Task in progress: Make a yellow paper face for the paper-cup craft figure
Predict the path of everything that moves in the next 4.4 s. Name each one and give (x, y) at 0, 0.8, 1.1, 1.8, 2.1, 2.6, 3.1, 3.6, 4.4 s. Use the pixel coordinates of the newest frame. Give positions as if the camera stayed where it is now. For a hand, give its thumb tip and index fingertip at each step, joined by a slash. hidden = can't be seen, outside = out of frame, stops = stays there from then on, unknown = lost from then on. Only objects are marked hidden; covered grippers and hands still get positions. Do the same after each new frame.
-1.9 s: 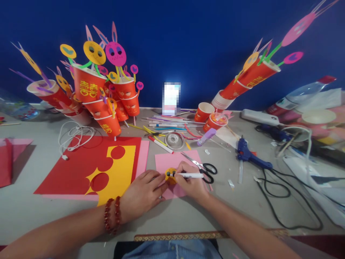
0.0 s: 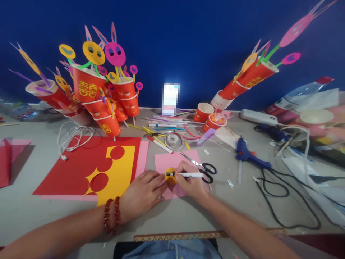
white marker pen: (190, 174) (195, 172) (201, 168) (216, 167) (212, 177) (209, 193) (196, 205) outside outside
marker cap: hidden hidden hidden hidden (156, 182) (175, 191) (169, 210) outside hidden
left hand: (162, 197)/(167, 184) (163, 197)/(168, 184) (163, 196)/(168, 184) (161, 185)/(159, 189) (164, 180)/(153, 186) (176, 189)/(167, 191) (176, 211)/(157, 200) outside/(184, 245) outside/(195, 240)
right hand: (178, 174)/(181, 178) (182, 171)/(185, 176) (188, 165)/(190, 169) (199, 159)/(199, 165) (197, 172)/(193, 174) (192, 193)/(188, 193) (197, 212)/(175, 205) outside outside/(178, 255)

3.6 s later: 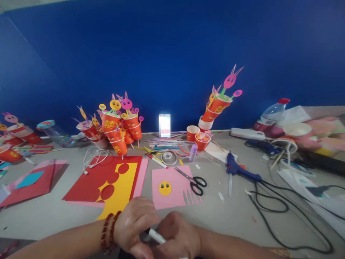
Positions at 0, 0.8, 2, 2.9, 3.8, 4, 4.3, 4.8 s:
white marker pen: (161, 239) (169, 239) hidden (159, 150) stops
marker cap: (147, 231) hidden hidden (150, 153) stops
yellow paper face: (165, 188) (165, 188) (165, 188) (165, 188) (164, 188) (160, 182) (148, 171) (147, 174)
pink paper sheet with cut edge: (174, 187) (174, 187) (174, 187) (168, 185) (157, 171) stops
left hand: outside/(158, 223) (163, 243)/(168, 224) (155, 155)/(155, 156) (158, 191)/(160, 179) (163, 196)/(165, 183) (160, 189)/(159, 177) (150, 177)/(148, 167) (148, 178)/(147, 170)
right hand: outside (161, 252)/(161, 251) (182, 174)/(180, 179) (173, 174)/(171, 177) (170, 176)/(168, 178) (171, 175)/(169, 177) (170, 178)/(168, 179) (169, 177)/(168, 180)

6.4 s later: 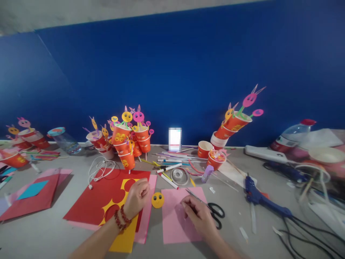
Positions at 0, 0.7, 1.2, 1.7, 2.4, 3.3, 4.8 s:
black-handled scissors: (210, 209) (210, 209) (210, 209) (210, 209) (210, 209) (210, 210) (217, 203)
left hand: (148, 187)/(141, 195) (177, 237)/(173, 234) unknown
right hand: (183, 203)/(183, 210) (176, 239)/(170, 216) outside/(156, 241) (179, 253)/(170, 229) (201, 226)/(195, 223) (216, 217)/(211, 208) (209, 233)/(199, 219)

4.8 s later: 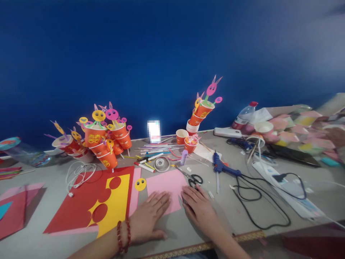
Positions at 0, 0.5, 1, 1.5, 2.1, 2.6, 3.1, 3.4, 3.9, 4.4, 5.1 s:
pink paper sheet with cut edge: (166, 189) (166, 189) (166, 189) (166, 199) (163, 201) (167, 197) stops
black-handled scissors: (191, 178) (191, 178) (191, 179) (192, 181) (206, 186) (191, 186) (192, 190) stops
purple glue stick: (184, 157) (184, 157) (184, 157) (184, 157) (184, 157) (184, 157) (184, 157) (184, 157) (193, 157) stops
left hand: (167, 233)/(171, 196) (172, 246)/(178, 208) (169, 243)/(175, 212) (163, 242)/(174, 220) (158, 239)/(171, 221) (167, 239)/(175, 214) (169, 238)/(175, 214) (171, 236)/(176, 213) (170, 235)/(176, 214) (169, 229)/(174, 214) (168, 227)/(175, 214)
right hand: (187, 202)/(179, 194) (189, 202)/(181, 196) (200, 184)/(196, 178) (198, 182)/(192, 179) (217, 190)/(214, 184) (200, 194)/(199, 185) (194, 176)/(192, 169) (183, 160)/(185, 158) (190, 161)/(192, 162) (191, 169)/(190, 169) (178, 170)/(177, 163)

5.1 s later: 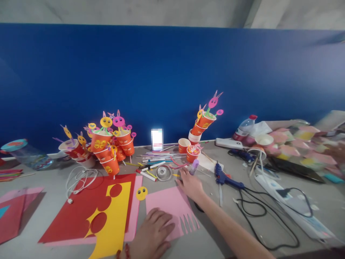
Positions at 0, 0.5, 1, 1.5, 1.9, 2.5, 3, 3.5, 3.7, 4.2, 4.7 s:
small yellow paper ear: (176, 176) (176, 176) (176, 176) (176, 176) (176, 176) (176, 176) (178, 176) (177, 184) (177, 187) (175, 223) (178, 225)
left hand: (169, 242)/(177, 227) (169, 242)/(177, 226) (150, 209)/(157, 204) (127, 195)/(133, 187) (149, 217)/(156, 210) (158, 219)/(163, 214) (178, 177)/(178, 175) (181, 176)/(181, 172) (176, 188)/(179, 192) (173, 223)/(177, 222) (175, 252)/(181, 230)
right hand: (179, 179)/(179, 172) (171, 183)/(166, 176) (178, 202)/(170, 197) (180, 215)/(171, 208) (188, 203)/(181, 198) (183, 210)/(176, 208) (182, 208)/(176, 208) (183, 208)/(177, 209) (187, 204)/(181, 204) (186, 204)/(181, 205) (184, 208)/(179, 207)

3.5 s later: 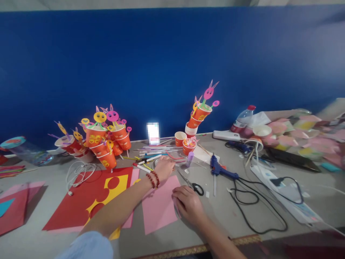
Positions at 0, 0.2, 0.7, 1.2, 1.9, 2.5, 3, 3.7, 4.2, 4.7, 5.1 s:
small yellow paper ear: (172, 175) (172, 178) (169, 211) (171, 212) stops
left hand: (176, 168)/(176, 164) (170, 179)/(173, 183) (166, 211)/(171, 210) (168, 236)/(174, 217) (167, 234)/(175, 217) (168, 235)/(175, 218) stops
right hand: (176, 197)/(171, 198) (180, 194)/(175, 193) (179, 194)/(175, 195) (178, 197)/(173, 196) (177, 197)/(173, 195) (177, 197)/(173, 196) (177, 197)/(173, 196) (178, 197)/(173, 196) (178, 197)/(173, 196) (186, 191)/(182, 189) (194, 187)/(190, 187)

